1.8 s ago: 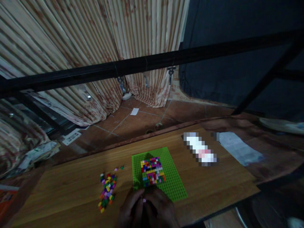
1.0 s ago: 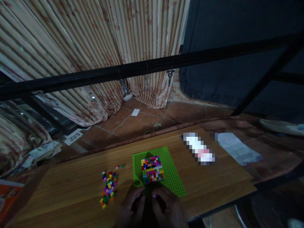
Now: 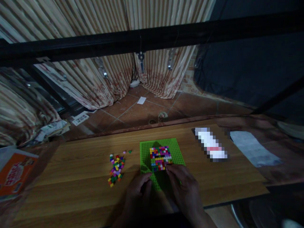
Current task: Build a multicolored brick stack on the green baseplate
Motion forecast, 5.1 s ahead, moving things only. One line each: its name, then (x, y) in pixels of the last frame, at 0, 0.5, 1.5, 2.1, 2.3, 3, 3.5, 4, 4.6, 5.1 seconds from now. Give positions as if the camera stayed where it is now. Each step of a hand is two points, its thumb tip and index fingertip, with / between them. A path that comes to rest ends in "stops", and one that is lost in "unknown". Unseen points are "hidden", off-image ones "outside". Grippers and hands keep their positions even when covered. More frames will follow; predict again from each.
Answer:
left hand: (150, 181)/(153, 176) (150, 182)/(154, 176) (150, 184)/(152, 168) (116, 165)/(120, 161) (115, 164)/(120, 164) (159, 191)/(158, 184) (163, 194)/(164, 184) (151, 179)/(151, 176) stops
right hand: (171, 171)/(165, 168) (170, 170)/(166, 166) (169, 167)/(168, 162) (177, 175)/(175, 170) (176, 177)/(173, 173) unknown

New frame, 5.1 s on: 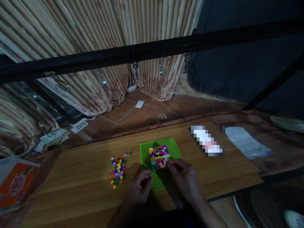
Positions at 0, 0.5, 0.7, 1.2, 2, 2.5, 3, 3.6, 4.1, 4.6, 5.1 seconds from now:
small orange brick: hidden hidden hidden hidden (139, 182) (152, 186) (154, 187) (149, 182) stops
left hand: (152, 179)/(153, 174) (153, 180)/(154, 175) (149, 183)/(151, 179) (122, 182)/(124, 177) (138, 185)/(140, 180) (150, 189)/(152, 179) (153, 191)/(154, 182) (149, 185)/(150, 178) stops
right hand: (170, 163)/(167, 165) (168, 161)/(165, 164) (170, 164)/(168, 165) (171, 177)/(169, 177) (166, 183)/(163, 183) (159, 191)/(151, 186) (160, 190)/(151, 186) (172, 176)/(167, 172) (170, 166)/(166, 164) (170, 165)/(166, 161) (169, 161)/(167, 158)

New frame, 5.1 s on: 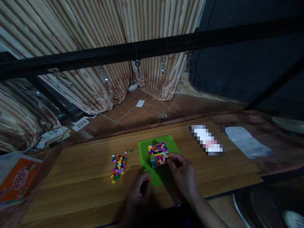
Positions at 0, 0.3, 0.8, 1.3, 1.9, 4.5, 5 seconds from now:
small orange brick: (149, 180) (148, 180) (149, 179) (148, 178) (170, 160) hidden hidden
left hand: (149, 181)/(150, 175) (149, 181)/(151, 175) (148, 182)/(148, 175) (147, 183)/(148, 174) (149, 182)/(151, 179) (129, 154)/(130, 152) (133, 154)/(133, 154)
right hand: (169, 159)/(167, 156) (168, 157)/(167, 154) (162, 179)/(156, 176) (153, 183)/(147, 185) (173, 163)/(169, 161) unknown

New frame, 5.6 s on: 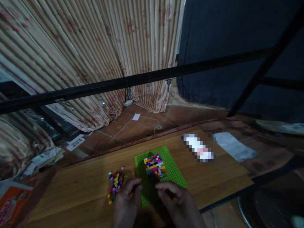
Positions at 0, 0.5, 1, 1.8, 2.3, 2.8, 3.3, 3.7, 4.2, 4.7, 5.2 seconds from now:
small dark green brick: hidden (156, 193) (167, 174) (165, 167) (164, 167) (164, 168) hidden hidden hidden hidden hidden
small pink brick: (123, 168) (123, 168) (123, 168) (123, 168) (123, 168) (123, 168) (133, 176) (142, 183) (157, 195) (159, 192) (166, 178)
left hand: (139, 185)/(142, 182) (154, 196)/(153, 190) (152, 193)/(151, 185) (149, 193)/(150, 185) (149, 194)/(149, 183) (150, 196)/(149, 180) (122, 170)/(126, 169) (132, 176)/(136, 173) (157, 194)/(155, 188) (158, 193)/(159, 189) (155, 191)/(154, 188)
right hand: (160, 193)/(153, 192) (158, 195)/(155, 198) (169, 176)/(167, 175) (167, 169)/(165, 167) (165, 168)/(165, 166) (165, 168)/(165, 167) (172, 173)/(172, 172) (172, 175)/(171, 175) (159, 197)/(154, 197) (161, 195)/(156, 194) (168, 179)/(164, 180)

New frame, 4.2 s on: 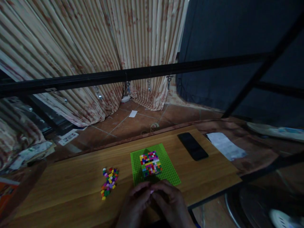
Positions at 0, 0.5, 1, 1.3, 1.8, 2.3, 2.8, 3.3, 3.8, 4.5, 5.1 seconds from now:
small pink brick: (152, 191) (154, 188) (161, 175) (160, 171) (158, 168) (159, 165) (160, 165) hidden hidden hidden hidden
small yellow brick: hidden hidden (104, 197) (104, 197) (104, 197) (104, 197) (104, 197) (104, 197) (118, 199) (139, 202) (163, 174)
left hand: (151, 190)/(150, 184) (153, 189)/(153, 185) (150, 188)/(148, 185) (148, 185)/(147, 182) (146, 187)/(147, 183) (146, 187)/(145, 179) (147, 188)/(145, 176) (111, 202)/(112, 198) (104, 203)/(108, 197) (139, 203)/(138, 203) (145, 190)/(143, 185)
right hand: (153, 193)/(149, 193) (156, 191)/(150, 190) (163, 176)/(159, 177) (163, 172)/(160, 172) (161, 169)/(158, 169) (161, 167)/(160, 165) (161, 167)/(161, 163) (168, 176)/(168, 172) (165, 179)/(165, 176) (147, 208)/(139, 204) (164, 178)/(161, 175)

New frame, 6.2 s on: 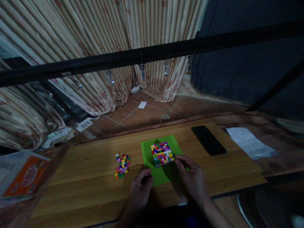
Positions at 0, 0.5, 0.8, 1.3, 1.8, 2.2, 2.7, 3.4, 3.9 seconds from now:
green baseplate with multicolored brick stack: (164, 159) (164, 159) (164, 159) (163, 159) (168, 158) (170, 164) (164, 166) stops
left hand: (153, 177)/(153, 173) (153, 178)/(153, 173) (153, 178)/(153, 173) (147, 162)/(148, 144) (157, 160)/(159, 147) (168, 181)/(161, 162) (132, 169)/(134, 162) (116, 160)/(121, 160) (121, 158)/(123, 158)
right hand: (176, 160)/(174, 158) (173, 156)/(173, 155) (173, 157)/(172, 155) (177, 164)/(175, 161) (177, 158)/(175, 152) (176, 153)/(177, 147) (168, 158)/(170, 150) (170, 158)/(172, 154) (174, 158)/(174, 154)

